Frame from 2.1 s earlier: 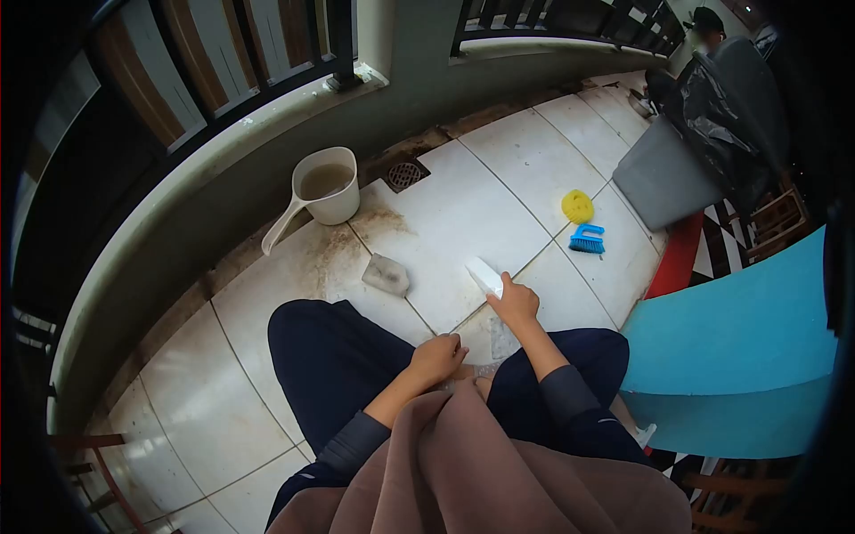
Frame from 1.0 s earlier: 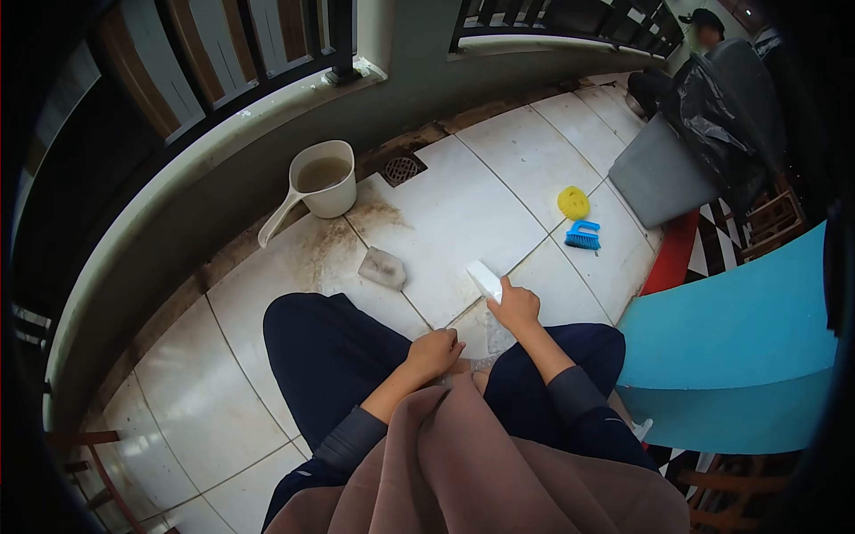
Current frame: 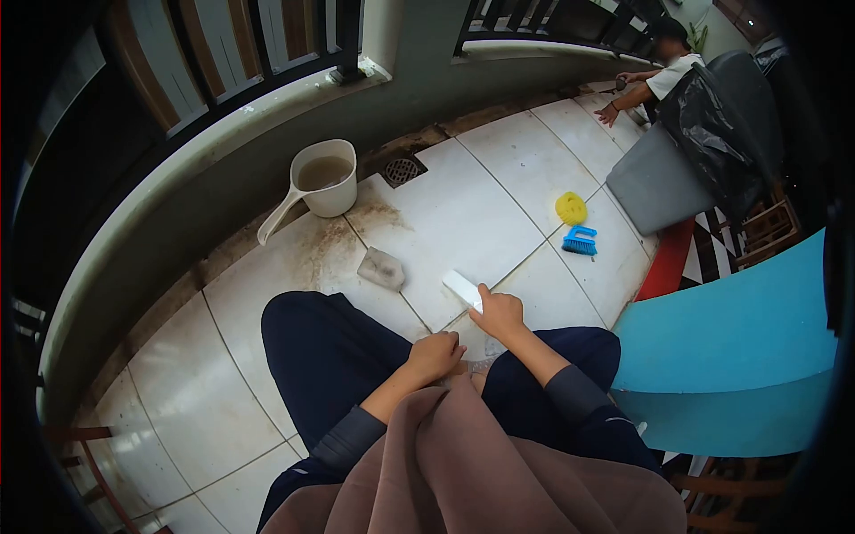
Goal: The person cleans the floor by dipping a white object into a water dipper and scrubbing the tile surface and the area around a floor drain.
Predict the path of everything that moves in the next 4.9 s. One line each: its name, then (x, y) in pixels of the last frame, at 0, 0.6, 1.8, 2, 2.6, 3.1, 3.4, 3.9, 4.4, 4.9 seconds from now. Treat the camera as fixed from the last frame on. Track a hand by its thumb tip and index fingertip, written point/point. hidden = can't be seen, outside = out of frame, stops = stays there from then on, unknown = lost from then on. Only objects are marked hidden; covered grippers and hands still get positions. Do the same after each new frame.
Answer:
white scrubbing block: (464, 290) (464, 285) (468, 280) (478, 282) (488, 296) (483, 306) (477, 302) (478, 309) (478, 313) (483, 307)
right hand: (474, 312)/(485, 294) (475, 303)/(488, 287) (477, 302)/(489, 284) (486, 301)/(498, 285) (497, 315)/(511, 299) (495, 327)/(505, 308) (486, 320)/(499, 304) (487, 329)/(500, 311) (487, 335)/(500, 316) (492, 325)/(504, 309)

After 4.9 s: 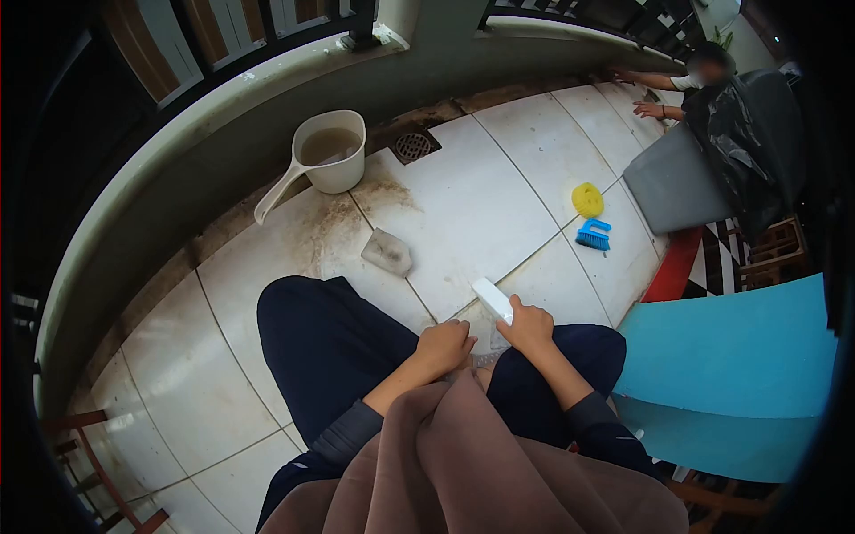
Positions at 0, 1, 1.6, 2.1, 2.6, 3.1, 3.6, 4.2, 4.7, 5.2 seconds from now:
white scrubbing block: (493, 300) (504, 301) (493, 287) (493, 280) (491, 281) (486, 281) (497, 295) (493, 306) (493, 302) (497, 300)
right hand: (501, 319)/(514, 303) (514, 322)/(525, 304) (503, 310)/(516, 292) (501, 305)/(516, 288) (499, 304)/(513, 288) (493, 302)/(509, 287) (500, 312)/(520, 297) (496, 325)/(514, 310) stops

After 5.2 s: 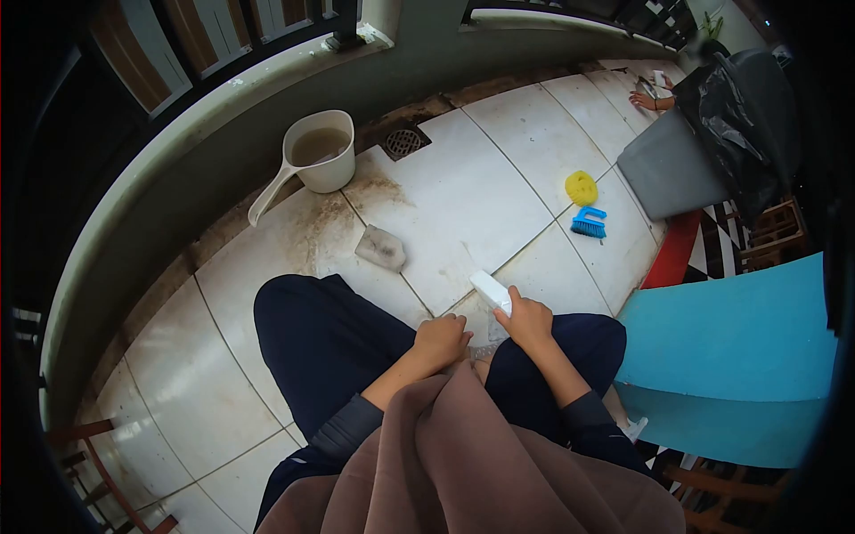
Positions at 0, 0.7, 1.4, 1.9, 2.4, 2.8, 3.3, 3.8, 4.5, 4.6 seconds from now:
white scrubbing block: (492, 291) (488, 278) (476, 261) (473, 261) (472, 259) (485, 278) (484, 284) (483, 290) (459, 263) (472, 279)
right hand: (497, 312)/(513, 295) (493, 299)/(509, 282) (481, 283)/(497, 267) (478, 282)/(495, 266) (478, 281)/(493, 266) (489, 300)/(503, 282) (490, 306)/(504, 289) (491, 313)/(505, 296) (464, 283)/(479, 268) (479, 302)/(492, 286)

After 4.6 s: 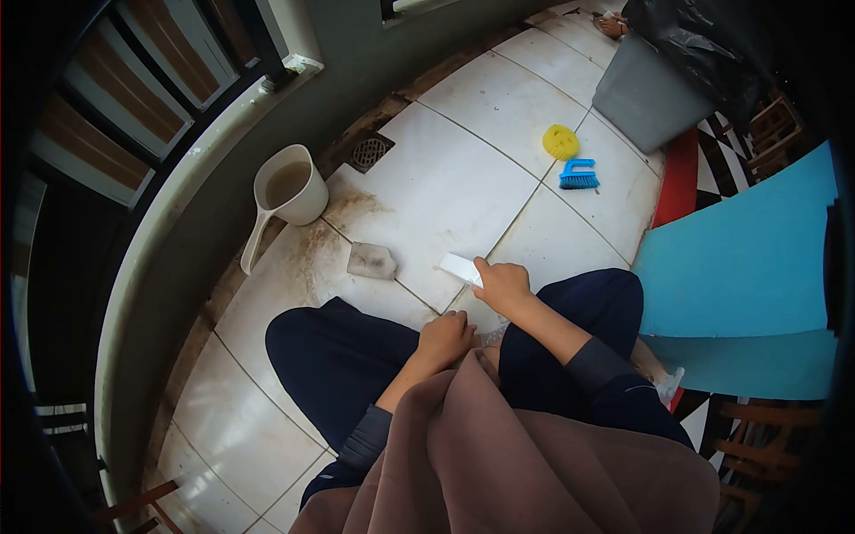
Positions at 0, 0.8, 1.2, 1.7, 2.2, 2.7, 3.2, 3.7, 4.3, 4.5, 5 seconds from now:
white scrubbing block: (462, 268) (456, 269) (482, 281) (490, 282) (489, 286) (483, 287) (479, 292) (478, 291) (482, 272) (480, 272) (471, 244)
right hand: (475, 289)/(485, 269) (469, 289)/(479, 270) (495, 298)/(504, 280) (503, 299)/(511, 281) (504, 307)/(513, 287) (497, 310)/(507, 289) (489, 314)/(500, 292) (486, 312)/(500, 294) (492, 294)/(506, 276) (489, 293)/(503, 276) (477, 262)/(497, 244)

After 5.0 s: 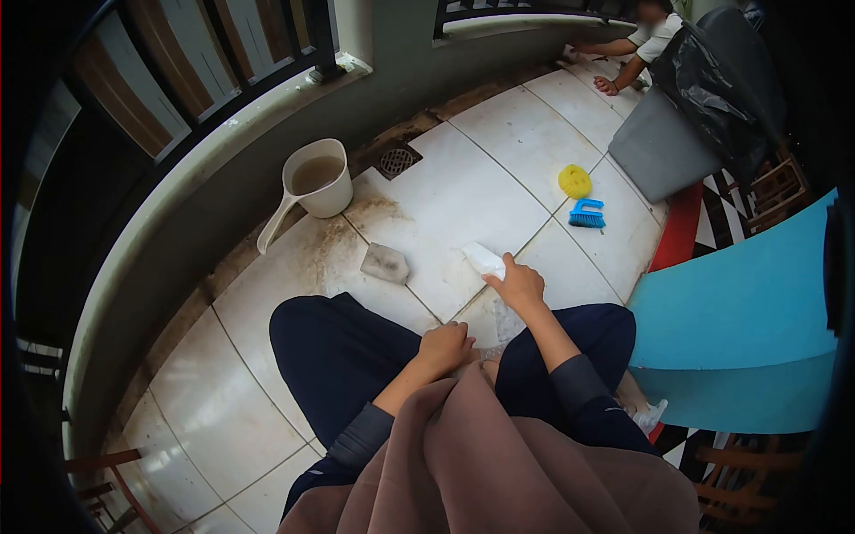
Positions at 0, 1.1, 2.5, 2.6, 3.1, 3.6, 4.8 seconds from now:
white scrubbing block: (485, 262) (493, 260) (487, 281) (495, 271) (498, 270) (495, 264) (477, 297)
right hand: (488, 278)/(509, 265) (497, 278)/(514, 265) (495, 303)/(508, 284) (505, 288)/(518, 270) (507, 289)/(519, 271) (499, 286)/(513, 269) (487, 318)/(501, 302)

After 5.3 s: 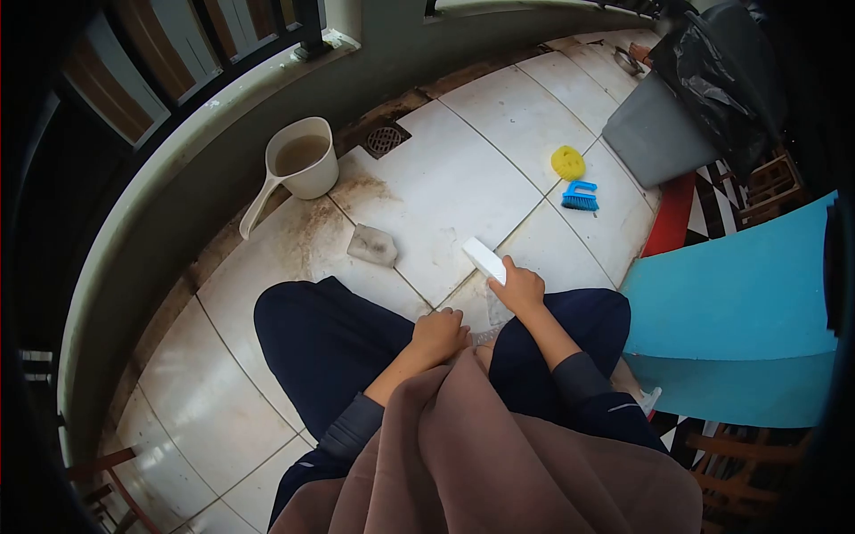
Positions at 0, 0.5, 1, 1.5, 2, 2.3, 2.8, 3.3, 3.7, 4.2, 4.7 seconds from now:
white scrubbing block: (485, 260) (471, 278) (482, 268) (490, 252) (429, 223) (436, 231) (393, 176) (292, 157) (355, 126) (358, 157) (373, 177)
left hand: (467, 328)/(454, 326) (471, 327)/(458, 324) (471, 327)/(458, 324) (467, 329)/(455, 324) (469, 332)/(459, 323) (465, 331)/(454, 323) (452, 331)/(441, 319) (433, 310)/(418, 312) (425, 288)/(405, 295) (435, 300)/(421, 303) (434, 300)/(421, 304)
right hand: (488, 284)/(505, 270) (483, 298)/(495, 279) (493, 289)/(506, 272) (496, 273)/(511, 257) (438, 242)/(452, 224) (449, 250)/(461, 232) (399, 191)/(417, 175) (304, 155)/(304, 142) (358, 134)/(374, 124) (366, 174)/(379, 159) (381, 192)/(393, 175)

